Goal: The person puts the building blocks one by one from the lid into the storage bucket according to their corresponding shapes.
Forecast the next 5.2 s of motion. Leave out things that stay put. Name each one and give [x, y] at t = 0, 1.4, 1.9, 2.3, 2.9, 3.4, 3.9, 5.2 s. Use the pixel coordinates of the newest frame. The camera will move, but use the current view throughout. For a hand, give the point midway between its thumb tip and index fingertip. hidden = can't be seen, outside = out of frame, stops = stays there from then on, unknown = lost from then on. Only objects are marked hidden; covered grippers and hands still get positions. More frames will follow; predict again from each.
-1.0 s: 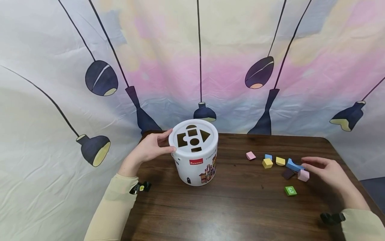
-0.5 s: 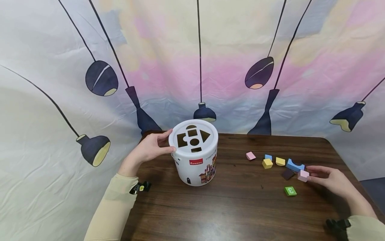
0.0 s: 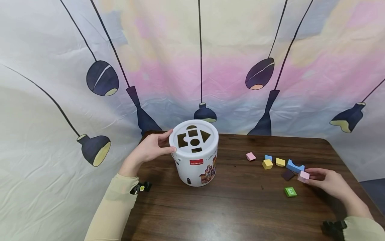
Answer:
pink cube block: [303, 177] [285, 161] [250, 140] [224, 128] [206, 128] [198, 127] [193, 128] [193, 131]
right hand: [302, 176] [282, 162] [248, 140] [221, 128] [202, 127] [193, 126] [188, 127] [188, 131]

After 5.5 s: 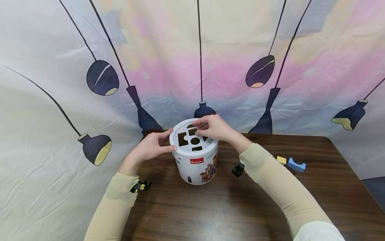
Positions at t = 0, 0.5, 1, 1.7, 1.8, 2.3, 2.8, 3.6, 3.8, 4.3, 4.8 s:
blue arch block: [296, 165] [296, 165] [296, 165] [296, 165] [296, 165] [293, 164] [295, 165] [298, 164] [299, 162] [293, 155] [282, 149]
right hand: [190, 129] [197, 124] [229, 128] [282, 148] [287, 151] [295, 166] [298, 170] [300, 169] [301, 167] [296, 160] [286, 154]

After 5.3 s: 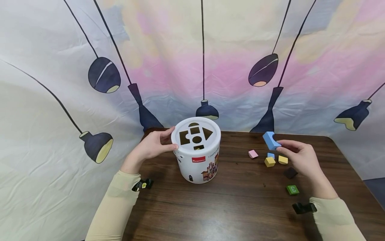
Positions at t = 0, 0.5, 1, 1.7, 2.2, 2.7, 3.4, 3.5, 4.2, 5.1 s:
blue arch block: [271, 141] [244, 134] [217, 133] [188, 133] [183, 133] [184, 133] [183, 134] [183, 134] hidden hidden
right hand: [274, 146] [245, 139] [219, 137] [185, 138] [180, 137] [180, 138] [179, 138] [179, 139] [181, 140] [191, 134]

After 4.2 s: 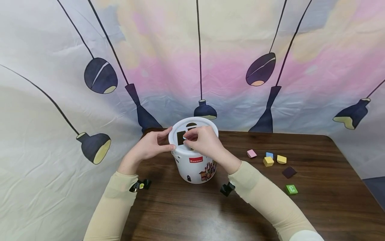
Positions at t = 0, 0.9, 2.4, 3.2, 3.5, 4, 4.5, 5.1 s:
right hand: [179, 140] [188, 134] [287, 182] [287, 189] [287, 189] [286, 189] [287, 188] [288, 185]

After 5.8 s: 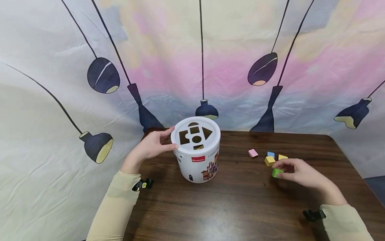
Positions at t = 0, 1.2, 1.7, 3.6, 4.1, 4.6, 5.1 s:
green numbered block: [277, 173] [232, 144] [212, 139] hidden hidden hidden hidden
right hand: [271, 172] [226, 144] [205, 139] [192, 145] [194, 144] [217, 133] [250, 139]

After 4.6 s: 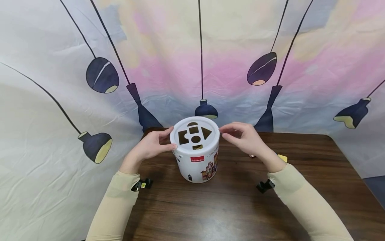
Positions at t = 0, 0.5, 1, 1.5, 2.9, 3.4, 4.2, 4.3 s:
right hand: [217, 133] [250, 139] [276, 150] [287, 158] [286, 170] stops

